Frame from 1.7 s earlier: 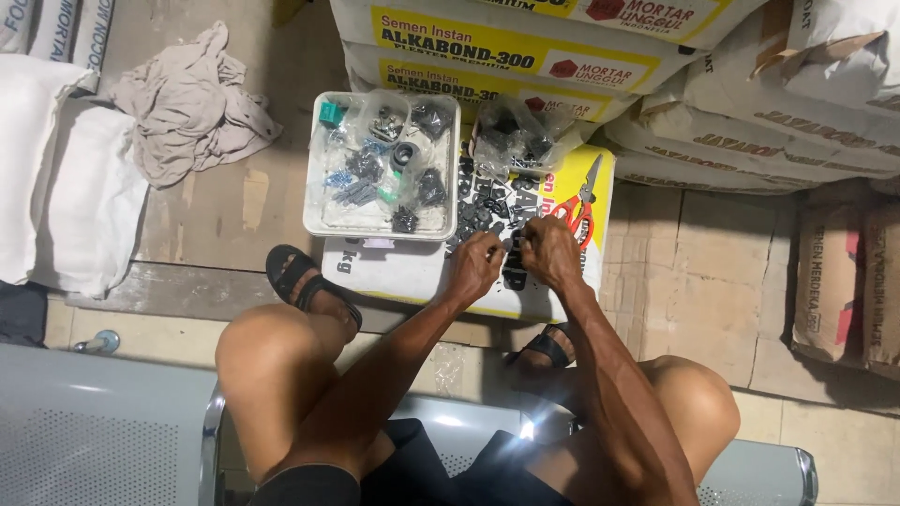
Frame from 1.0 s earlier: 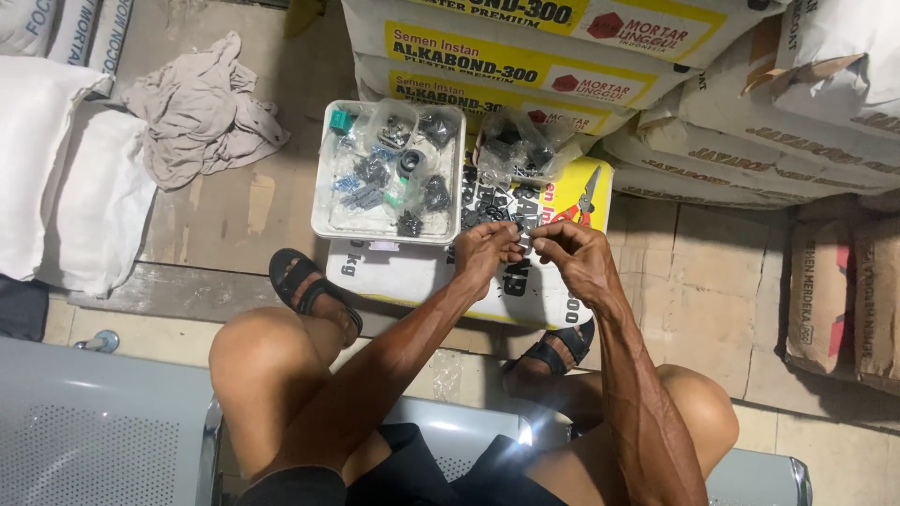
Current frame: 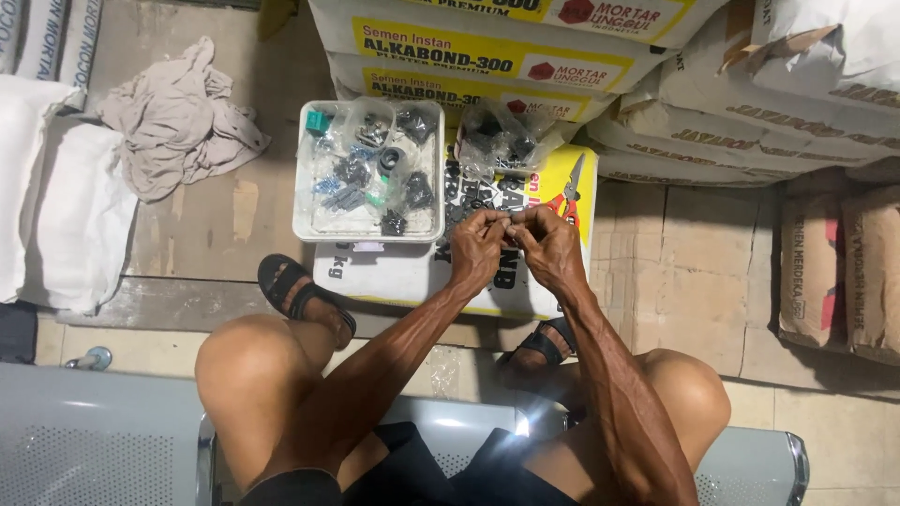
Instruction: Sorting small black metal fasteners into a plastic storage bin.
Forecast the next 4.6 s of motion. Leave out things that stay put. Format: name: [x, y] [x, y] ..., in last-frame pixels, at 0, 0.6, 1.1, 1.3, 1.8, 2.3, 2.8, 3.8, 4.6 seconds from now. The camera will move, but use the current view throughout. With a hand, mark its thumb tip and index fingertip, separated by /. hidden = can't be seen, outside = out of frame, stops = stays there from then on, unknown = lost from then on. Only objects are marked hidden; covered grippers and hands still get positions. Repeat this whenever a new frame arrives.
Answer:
small black fastener: hidden hidden hidden hidden [505, 239] [495, 222] [499, 220] [494, 224] hidden
left hand: [503, 219]/[508, 215] [481, 256]/[483, 252] [491, 258]/[489, 255] [495, 255]/[494, 257] [507, 243]/[513, 243] [492, 215]/[492, 212] [492, 217]/[496, 214] [477, 260]/[477, 254] [480, 255]/[479, 252]
right hand: [512, 228]/[512, 214] [497, 223]/[504, 219] [544, 215]/[540, 211] [531, 233]/[526, 227] [530, 228]/[527, 220] [517, 236]/[513, 220] [513, 235]/[508, 223] [496, 224]/[501, 218] [525, 238]/[520, 233]

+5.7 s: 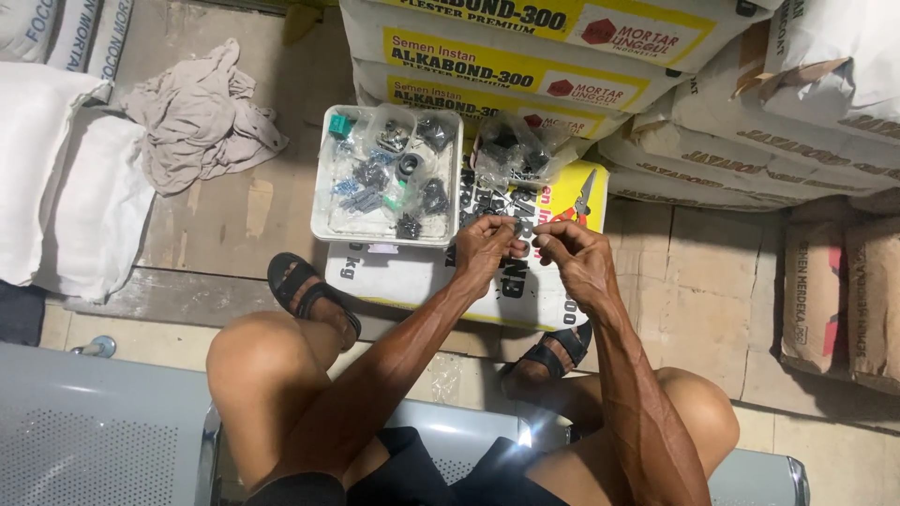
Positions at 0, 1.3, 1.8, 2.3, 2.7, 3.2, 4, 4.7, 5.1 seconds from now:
small black fastener: [517, 229] [523, 229] [523, 215] [487, 229] hidden hidden hidden hidden hidden
left hand: [512, 227]/[514, 221] [519, 227]/[525, 225] [515, 213]/[527, 210] [489, 275]/[486, 272] [473, 266]/[470, 258] [475, 269]/[471, 272] [480, 264]/[486, 264] [497, 219]/[503, 221] [505, 208]/[509, 210]
right hand: [539, 238]/[536, 228] [528, 235]/[524, 226] [526, 218]/[530, 209] [491, 238]/[492, 232] [527, 212]/[526, 212] [525, 210]/[525, 205] [513, 240]/[524, 245] [547, 247]/[539, 232] [531, 240]/[521, 231]

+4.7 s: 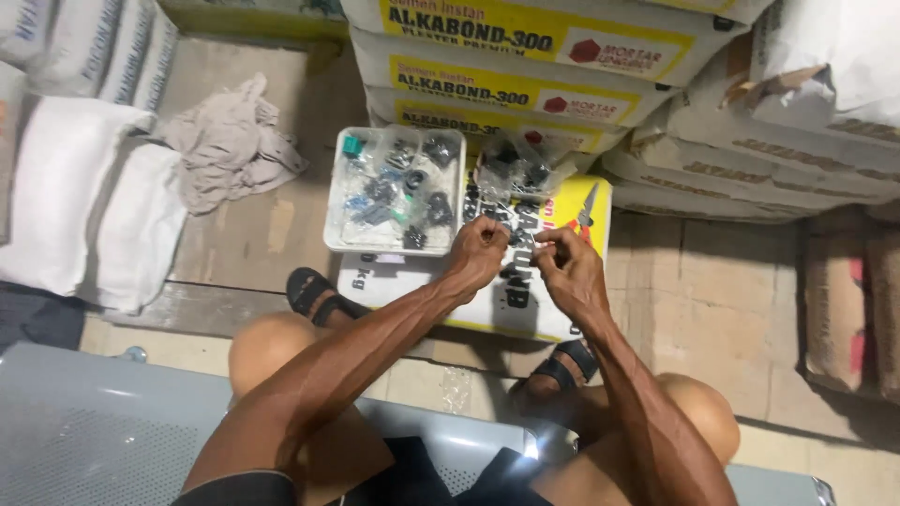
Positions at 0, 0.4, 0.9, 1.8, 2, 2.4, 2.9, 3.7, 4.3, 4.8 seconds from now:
small black fastener: hidden hidden hidden hidden hidden hidden [504, 246] [518, 224] [527, 224] [526, 233]
left hand: [497, 229]/[503, 231] [502, 218]/[507, 220] [505, 234]/[513, 236] [502, 289]/[500, 291] [490, 278]/[490, 270] [500, 277]/[506, 276] [507, 248]/[508, 250] [511, 216]/[509, 209] [518, 228]/[526, 226] [506, 243]/[505, 239]
right hand: [543, 254]/[536, 240] [527, 247]/[518, 239] [519, 240]/[518, 238] [507, 233]/[508, 221] [547, 244]/[543, 240] [535, 257]/[529, 254] [541, 240]/[542, 220] [532, 239]/[524, 223] [528, 234]/[531, 214] [529, 237]/[531, 233]

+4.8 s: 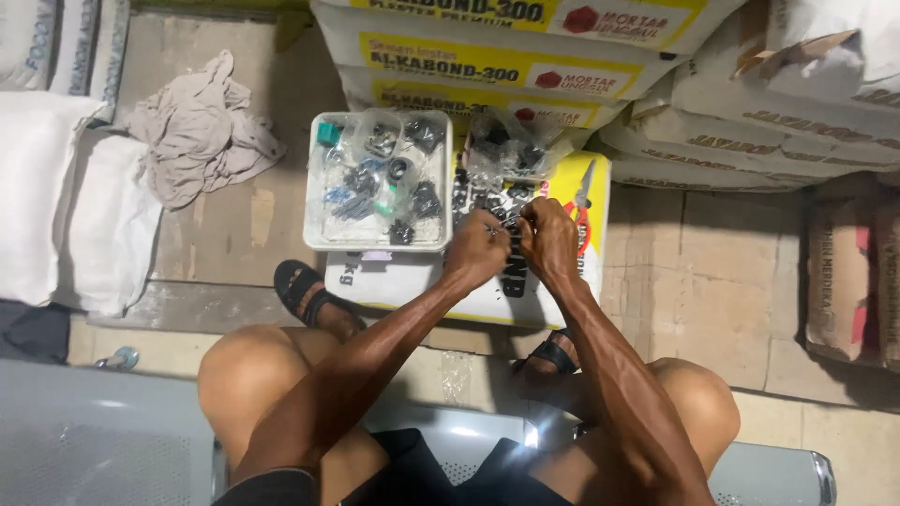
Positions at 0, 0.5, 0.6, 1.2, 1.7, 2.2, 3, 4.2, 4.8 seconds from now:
left hand: [499, 234]/[498, 228] [502, 274]/[496, 267] [497, 275]/[494, 264] [506, 262]/[507, 263] [497, 206]/[500, 199] [511, 224]/[521, 222] [500, 243]/[504, 247] [486, 258]/[484, 254] [502, 229]/[508, 228]
right hand: [523, 223]/[525, 219] [555, 220]/[552, 217] [567, 246]/[563, 238] [546, 238]/[545, 232] [526, 239]/[525, 212] [523, 233]/[518, 215] [515, 222]/[515, 216] [564, 250]/[565, 251] [545, 236]/[540, 220]

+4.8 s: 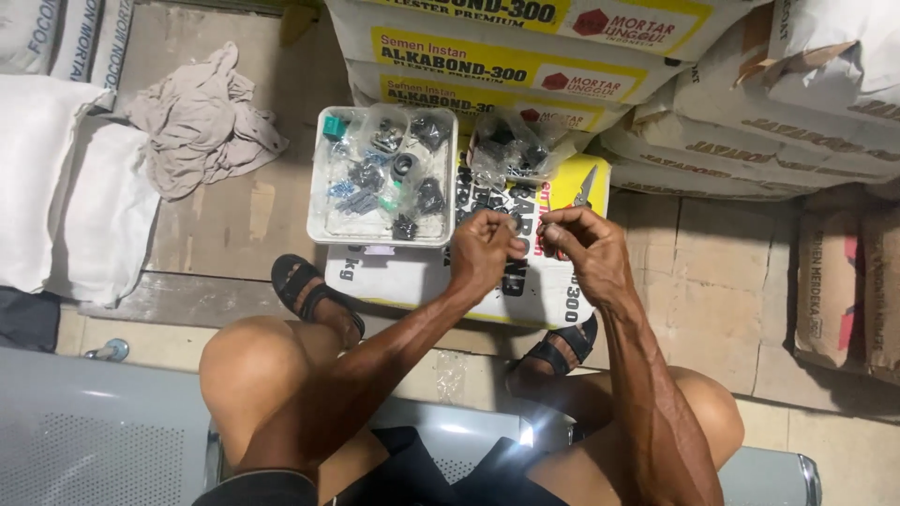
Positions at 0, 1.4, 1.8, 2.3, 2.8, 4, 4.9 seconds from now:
left hand: [507, 226]/[513, 224] [503, 257]/[500, 257] [471, 276]/[475, 261] [469, 271]/[473, 262] [481, 276]/[484, 276] [504, 213]/[505, 210] [511, 254]/[508, 255]
right hand: [551, 232]/[546, 217] [529, 232]/[532, 229] [579, 209]/[576, 202] [555, 240]/[551, 235] [542, 239]/[533, 226] [524, 234]/[517, 222] [528, 229]/[529, 225]

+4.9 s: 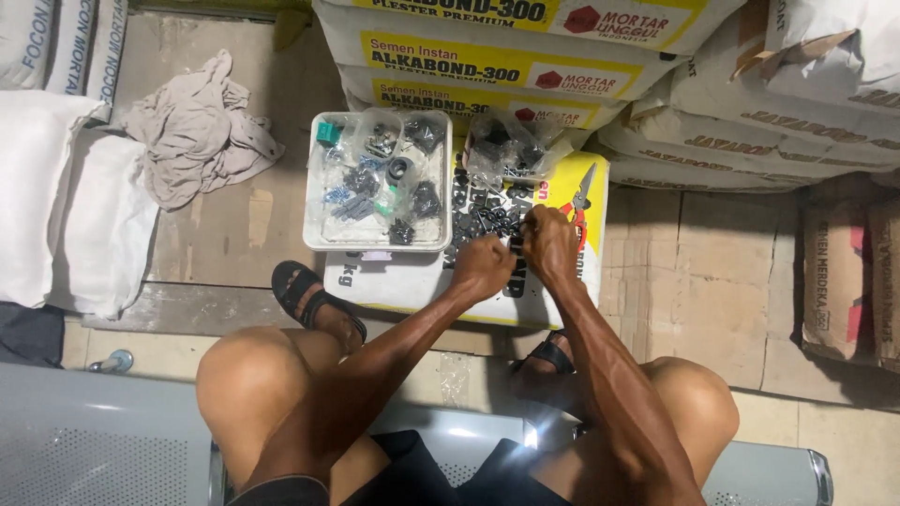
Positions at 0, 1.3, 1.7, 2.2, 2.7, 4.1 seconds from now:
left hand: [510, 256]/[508, 258] [467, 273]/[468, 263] [467, 270]/[467, 266] [522, 232]/[532, 225] [507, 212]/[507, 206] [484, 294]/[479, 285]
right hand: [527, 230]/[528, 227] [548, 228]/[547, 227] [552, 238]/[548, 234] [561, 233]/[557, 222] [538, 239]/[531, 222] [524, 227]/[530, 226]

